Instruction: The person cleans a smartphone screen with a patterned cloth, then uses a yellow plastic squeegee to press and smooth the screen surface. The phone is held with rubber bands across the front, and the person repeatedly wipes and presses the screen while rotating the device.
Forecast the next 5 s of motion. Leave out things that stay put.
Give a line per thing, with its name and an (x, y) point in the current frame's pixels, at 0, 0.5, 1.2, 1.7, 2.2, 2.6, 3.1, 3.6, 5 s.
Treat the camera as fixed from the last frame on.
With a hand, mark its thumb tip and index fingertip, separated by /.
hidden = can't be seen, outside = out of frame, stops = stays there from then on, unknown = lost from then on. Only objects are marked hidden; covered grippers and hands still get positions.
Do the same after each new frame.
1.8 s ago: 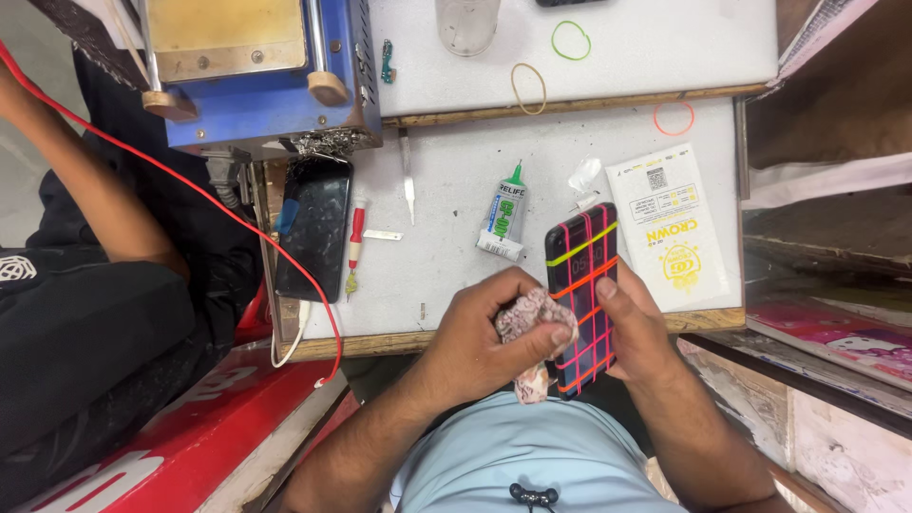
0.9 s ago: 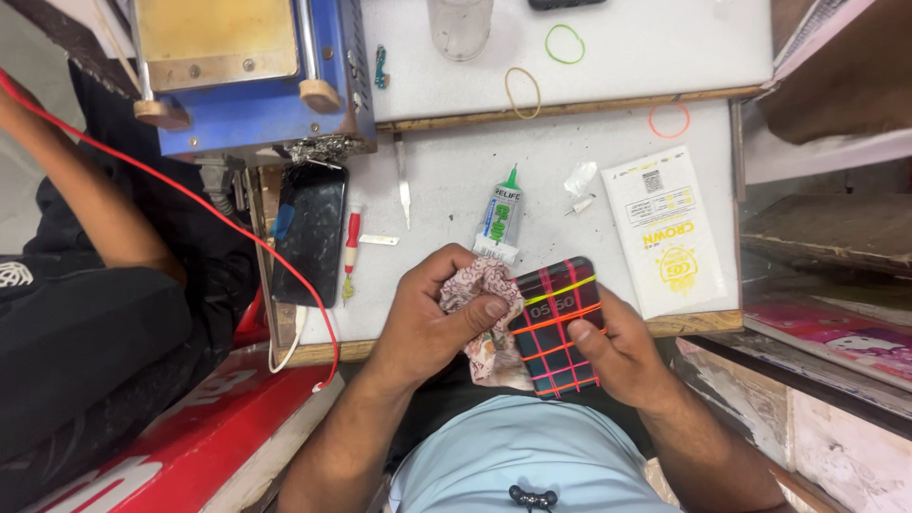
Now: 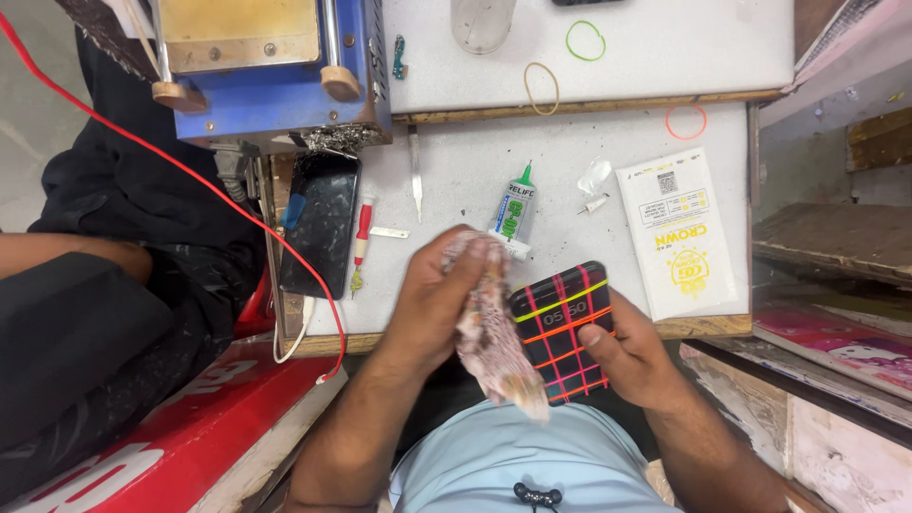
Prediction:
smartphone wrapped in rubber bands: (566, 332) (571, 329) (570, 337) (551, 302) (552, 290) (564, 289) (580, 302) (570, 306) (577, 312)
floral patterned cloth: (492, 325) (494, 330) (480, 324) (472, 323) (452, 312) (502, 310) (554, 316) (518, 319) (350, 255)
left hand: (479, 248)/(496, 262) (509, 308)/(523, 305) (488, 307)/(496, 290) (468, 268)/(476, 258) (422, 272)/(424, 261) (506, 308)/(515, 282) (569, 308)/(562, 288) (531, 285)/(534, 277) (507, 346)/(536, 323)
right hand: (589, 329)/(567, 303) (586, 325)/(563, 301) (594, 332)/(568, 311) (601, 319)/(564, 269) (607, 319)/(602, 285) (594, 305)/(590, 273) (596, 316)/(592, 288) (588, 325)/(580, 297) (616, 316)/(623, 294)

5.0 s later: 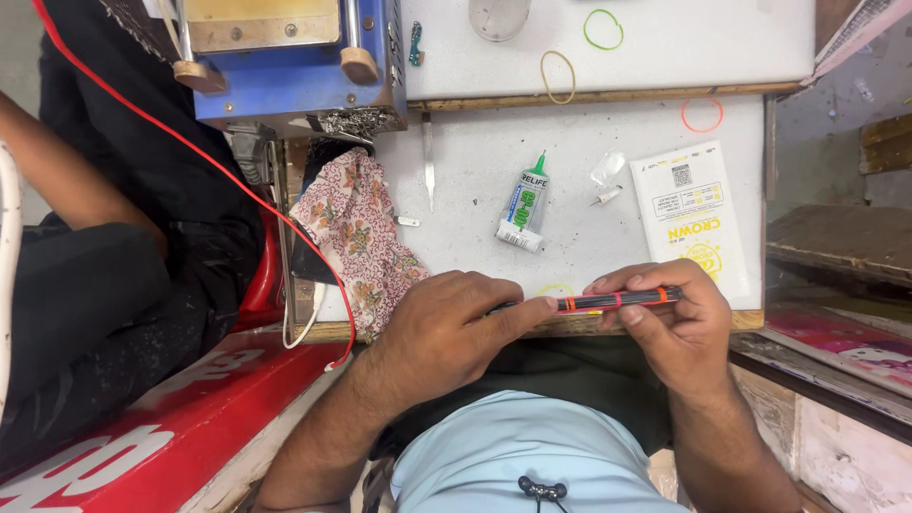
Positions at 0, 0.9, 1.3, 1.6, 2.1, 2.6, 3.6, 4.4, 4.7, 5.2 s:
smartphone wrapped in rubber bands: (591, 301) (545, 303) (561, 309) (568, 298) (574, 292) (594, 290) (650, 252) (637, 223) (661, 227) (707, 231)
floral patterned cloth: (356, 239) (356, 239) (356, 239) (356, 239) (356, 239) (356, 239) (413, 286) (555, 373) (557, 330) (602, 313)
left hand: (520, 332)/(551, 307) (496, 224)/(547, 231) (517, 201)/(565, 204) (520, 185)/(576, 192) (510, 180)/(571, 181) (434, 195)/(411, 151) (384, 180)/(366, 152) (565, 344)/(580, 326) (570, 313)/(592, 292) (588, 330)/(618, 307)
right hand: (629, 307)/(637, 286) (591, 296)/(513, 298) (619, 293)/(525, 284) (617, 258)/(534, 256) (632, 261)/(537, 248) (648, 275)/(555, 273) (700, 248)/(613, 228) (703, 224)/(620, 180) (727, 241)/(639, 184) (771, 268)/(683, 189)

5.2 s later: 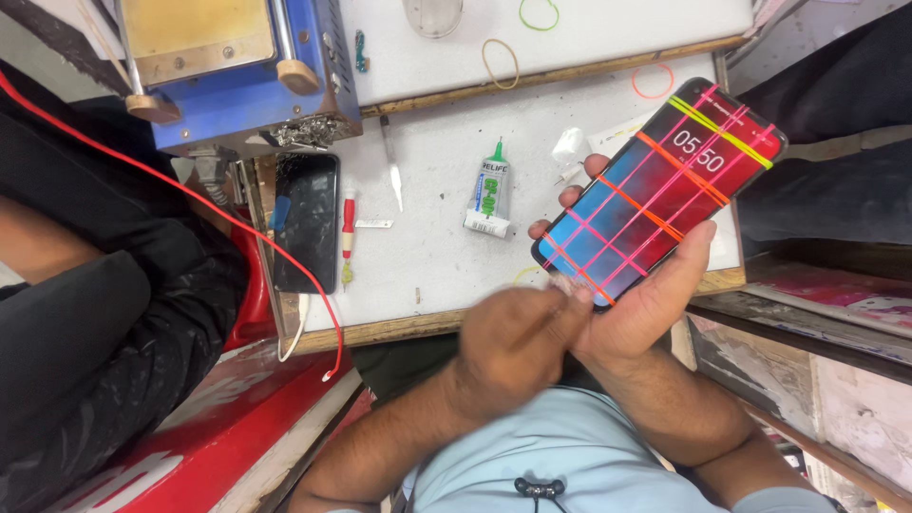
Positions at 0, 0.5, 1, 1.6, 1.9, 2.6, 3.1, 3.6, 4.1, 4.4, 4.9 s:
smartphone wrapped in rubber bands: (658, 194) (662, 194) (575, 223) (535, 289) (545, 307) (547, 306) (570, 287) (577, 289) (567, 299) (543, 318) (546, 301)
floral patterned cloth: (567, 289) (562, 298) (509, 351) (482, 315) (460, 309) (419, 298) (350, 233) stops
left hand: (555, 307)/(576, 281) (552, 317)/(572, 294) (516, 295)/(513, 280) (466, 308)/(479, 263) (525, 328)/(540, 306) (360, 227)/(362, 206) (515, 312)/(501, 287) (522, 318)/(506, 306) (508, 301)/(494, 293) (479, 297)/(489, 283) (484, 291)/(481, 279)
right hand: (722, 222)/(632, 156) (726, 222)/(634, 162) (595, 260)/(581, 192) (533, 297)/(528, 270) (536, 301)/(531, 284) (542, 316)/(543, 291) (596, 292)/(593, 268) (615, 289)/(617, 266) (579, 307)/(588, 278) (536, 340)/(557, 319) (570, 324)/(584, 297)

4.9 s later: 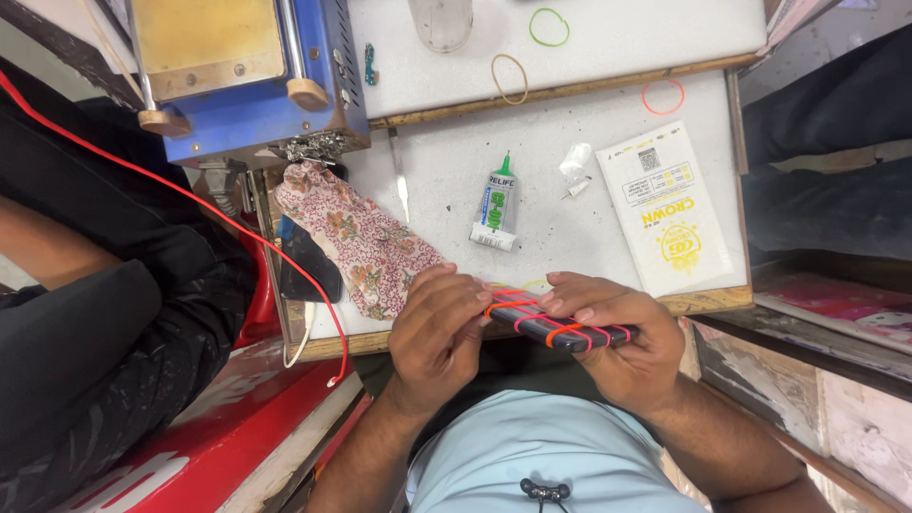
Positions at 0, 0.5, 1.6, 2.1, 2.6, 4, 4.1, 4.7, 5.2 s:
smartphone wrapped in rubber bands: (549, 319) (525, 299) (524, 298) (504, 273) (491, 260) (573, 259) (571, 262) (576, 264) (559, 271)
floral patterned cloth: (356, 239) (356, 239) (356, 239) (356, 239) (356, 239) (386, 269) (323, 299) (514, 313) (565, 295)
left hand: (487, 308)/(485, 297) (484, 312)/(493, 302) (516, 353)/(485, 237) (439, 254)/(521, 225) (427, 252)/(521, 230) (306, 239)/(293, 236) (264, 325)/(257, 324) (517, 329)/(518, 310) (554, 330)/(561, 301)
right hand: (573, 343)/(587, 316) (586, 316)/(603, 292) (566, 312)/(527, 294) (551, 348)/(511, 351) (554, 358)/(576, 310) (617, 234)/(532, 228) (617, 238)/(534, 225) (619, 239)/(545, 232) (585, 251)/(537, 221)

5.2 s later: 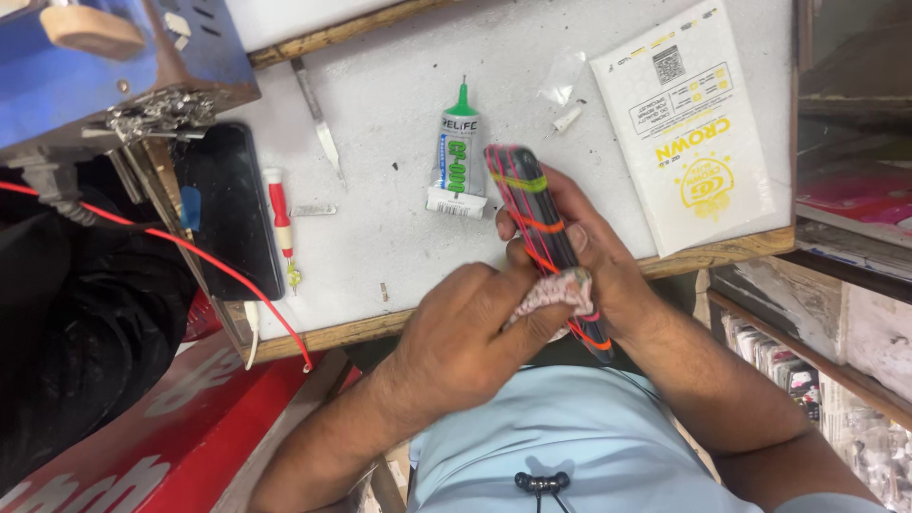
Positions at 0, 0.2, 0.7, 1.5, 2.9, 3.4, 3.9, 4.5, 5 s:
smartphone wrapped in rubber bands: (549, 249) (545, 250) (541, 264) (539, 272) (603, 256) (615, 219) (609, 217) (588, 206) (600, 266)
floral patterned cloth: (556, 295) (551, 298) (454, 324) (489, 332) (163, 418) (237, 217) (306, 32) (307, 28) (377, 237)
left hand: (542, 330)/(552, 295) (535, 325)/(545, 295) (438, 305)/(433, 262) (512, 295)/(499, 316) (132, 425)/(76, 443) unknown
right hand: (584, 232)/(521, 172) (571, 243)/(520, 176) (537, 285)/(558, 148) (529, 297)/(583, 166) (603, 272)/(610, 237) (618, 239)/(647, 202) (612, 232)/(638, 200) (603, 219)/(612, 163) (604, 237)/(595, 160)

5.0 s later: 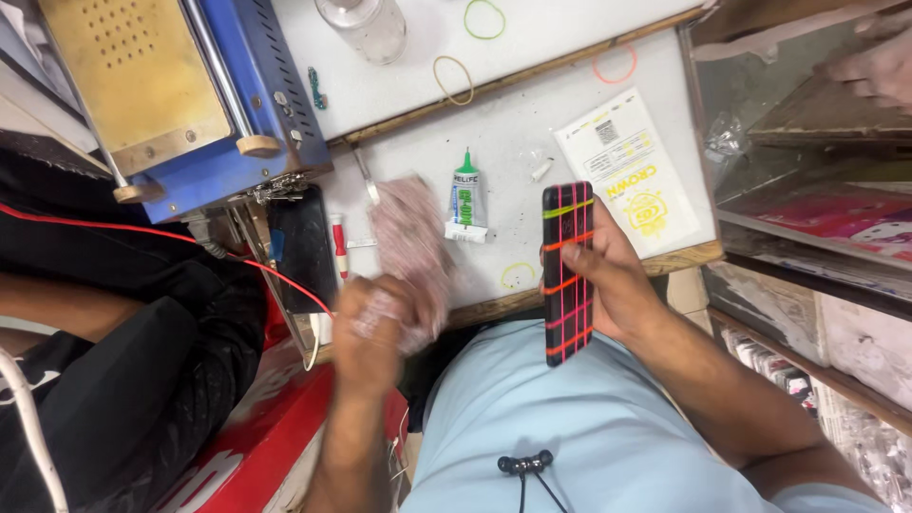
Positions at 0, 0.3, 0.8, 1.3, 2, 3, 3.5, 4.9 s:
smartphone wrapped in rubber bands: (569, 274) (552, 316) (560, 333) (557, 332) (575, 277) (520, 231) (541, 223) (537, 240)
floral patterned cloth: (406, 264) (445, 259) (444, 257) (445, 263) (275, 299) stops
left hand: (402, 291)/(394, 305) (518, 360)/(518, 342) (526, 347)/(535, 333) (527, 354)/(535, 336) (401, 267)/(375, 228) (344, 252)/(331, 240) (463, 112)/(430, 75) (380, 104)/(317, 43)
right hand: (566, 252)/(558, 198) (543, 297)/(528, 263) (550, 321)/(543, 275) (550, 329)/(545, 281) (576, 296)/(569, 238) (491, 253)/(476, 212) (485, 267)/(473, 242) (526, 3)/outside

